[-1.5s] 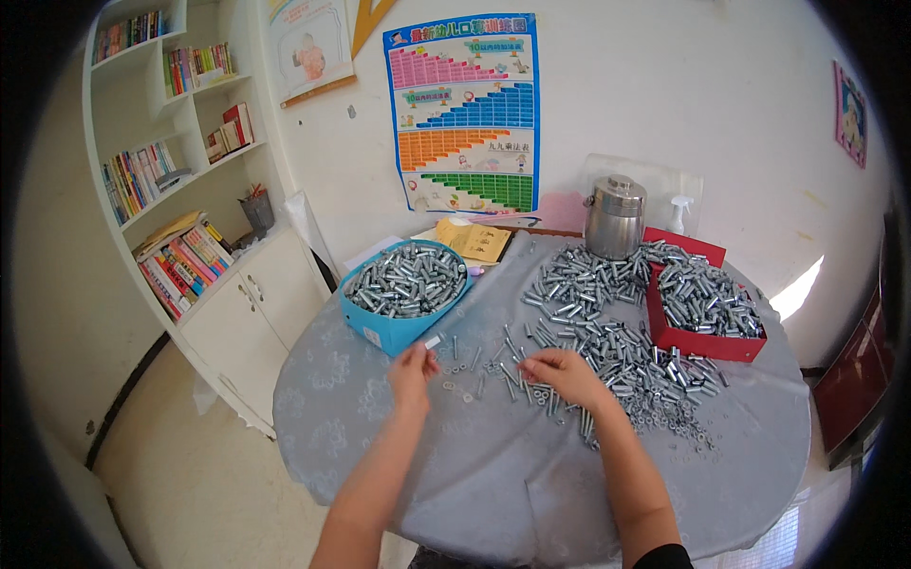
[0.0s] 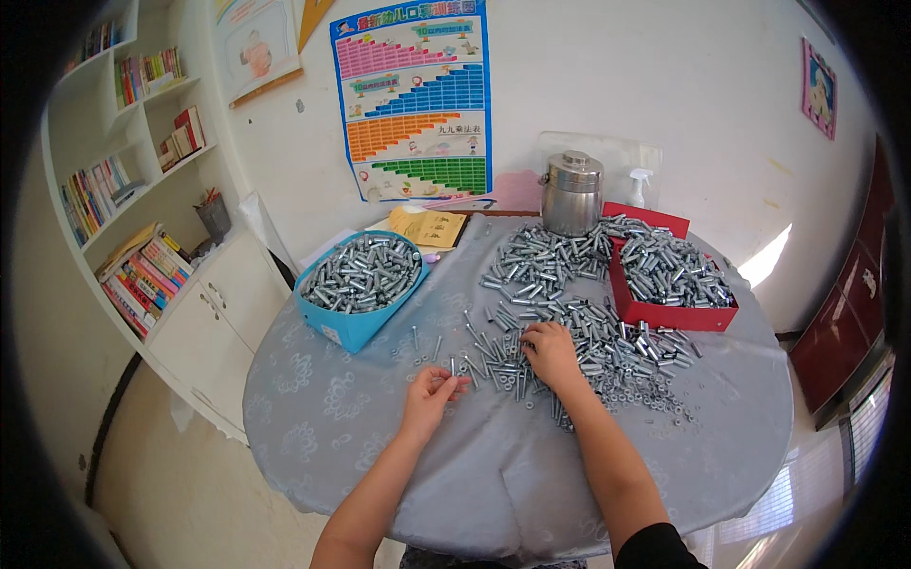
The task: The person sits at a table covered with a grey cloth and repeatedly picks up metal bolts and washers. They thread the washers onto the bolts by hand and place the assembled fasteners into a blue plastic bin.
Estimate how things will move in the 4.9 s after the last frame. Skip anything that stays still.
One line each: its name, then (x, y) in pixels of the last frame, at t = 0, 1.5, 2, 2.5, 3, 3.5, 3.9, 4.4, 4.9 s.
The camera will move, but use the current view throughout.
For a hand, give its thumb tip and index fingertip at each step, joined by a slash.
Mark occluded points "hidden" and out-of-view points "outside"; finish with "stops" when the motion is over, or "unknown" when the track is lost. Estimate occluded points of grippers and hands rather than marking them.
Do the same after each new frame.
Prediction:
thin silver threaded bolt: (453, 367) (432, 395) (448, 395) (444, 395) stops
silver metal bolt sleeve: hidden (462, 391) (459, 394) (462, 399) (449, 397) (438, 395) stops
left hand: (455, 378)/(453, 375) (450, 384)/(448, 385) (446, 380)/(448, 379) (454, 388)/(457, 386) (417, 371)/(415, 384) (432, 381)/(429, 390) stops
right hand: (526, 348)/(524, 339) (465, 400)/(465, 385) (460, 403)/(454, 384) (458, 403)/(447, 377) (469, 404)/(471, 392) (469, 406)/(468, 396) (469, 404)/(465, 389) (467, 404)/(459, 387) (456, 392)/(456, 384)

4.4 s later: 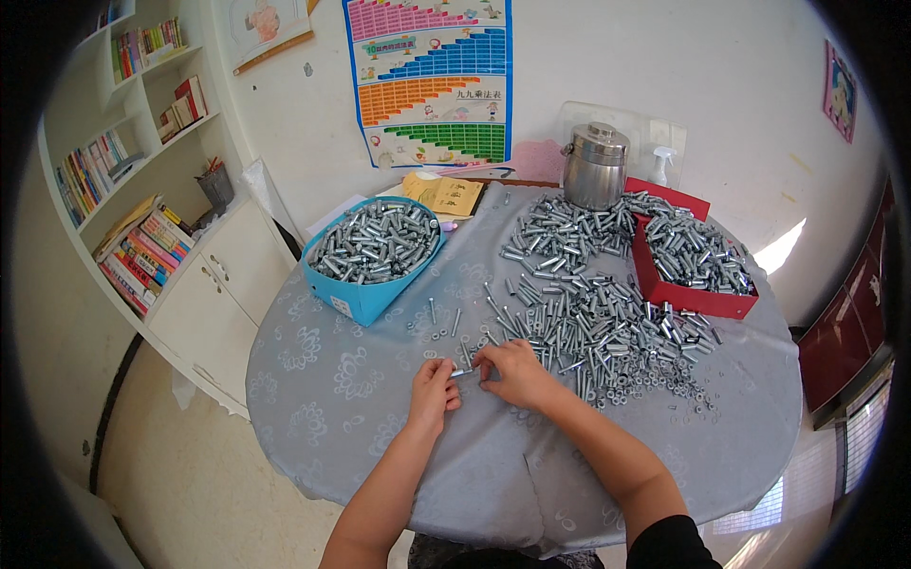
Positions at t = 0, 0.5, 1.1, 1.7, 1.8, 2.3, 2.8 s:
thin silver threaded bolt: (458, 373) (459, 375) (473, 357) (446, 343) (446, 343) (456, 346) (459, 344)
silver metal bolt sleeve: (457, 373) (457, 375) (474, 356) (446, 343) (446, 343) (455, 346) (455, 346)
flat silver washer: (480, 381) (473, 370) (485, 350) (452, 336) (452, 336) (461, 341) (462, 339)
left hand: (448, 359)/(450, 368) (448, 360)/(452, 370) (461, 359)/(465, 357) (434, 349)/(440, 349) (433, 348)/(439, 349) (442, 351)/(449, 352) (442, 351)/(451, 356)
right hand: (487, 383)/(480, 365) (478, 370)/(478, 362) (493, 348)/(489, 343) (492, 322)/(493, 315) (492, 323)/(493, 316) (474, 330)/(470, 327) (480, 340)/(478, 336)

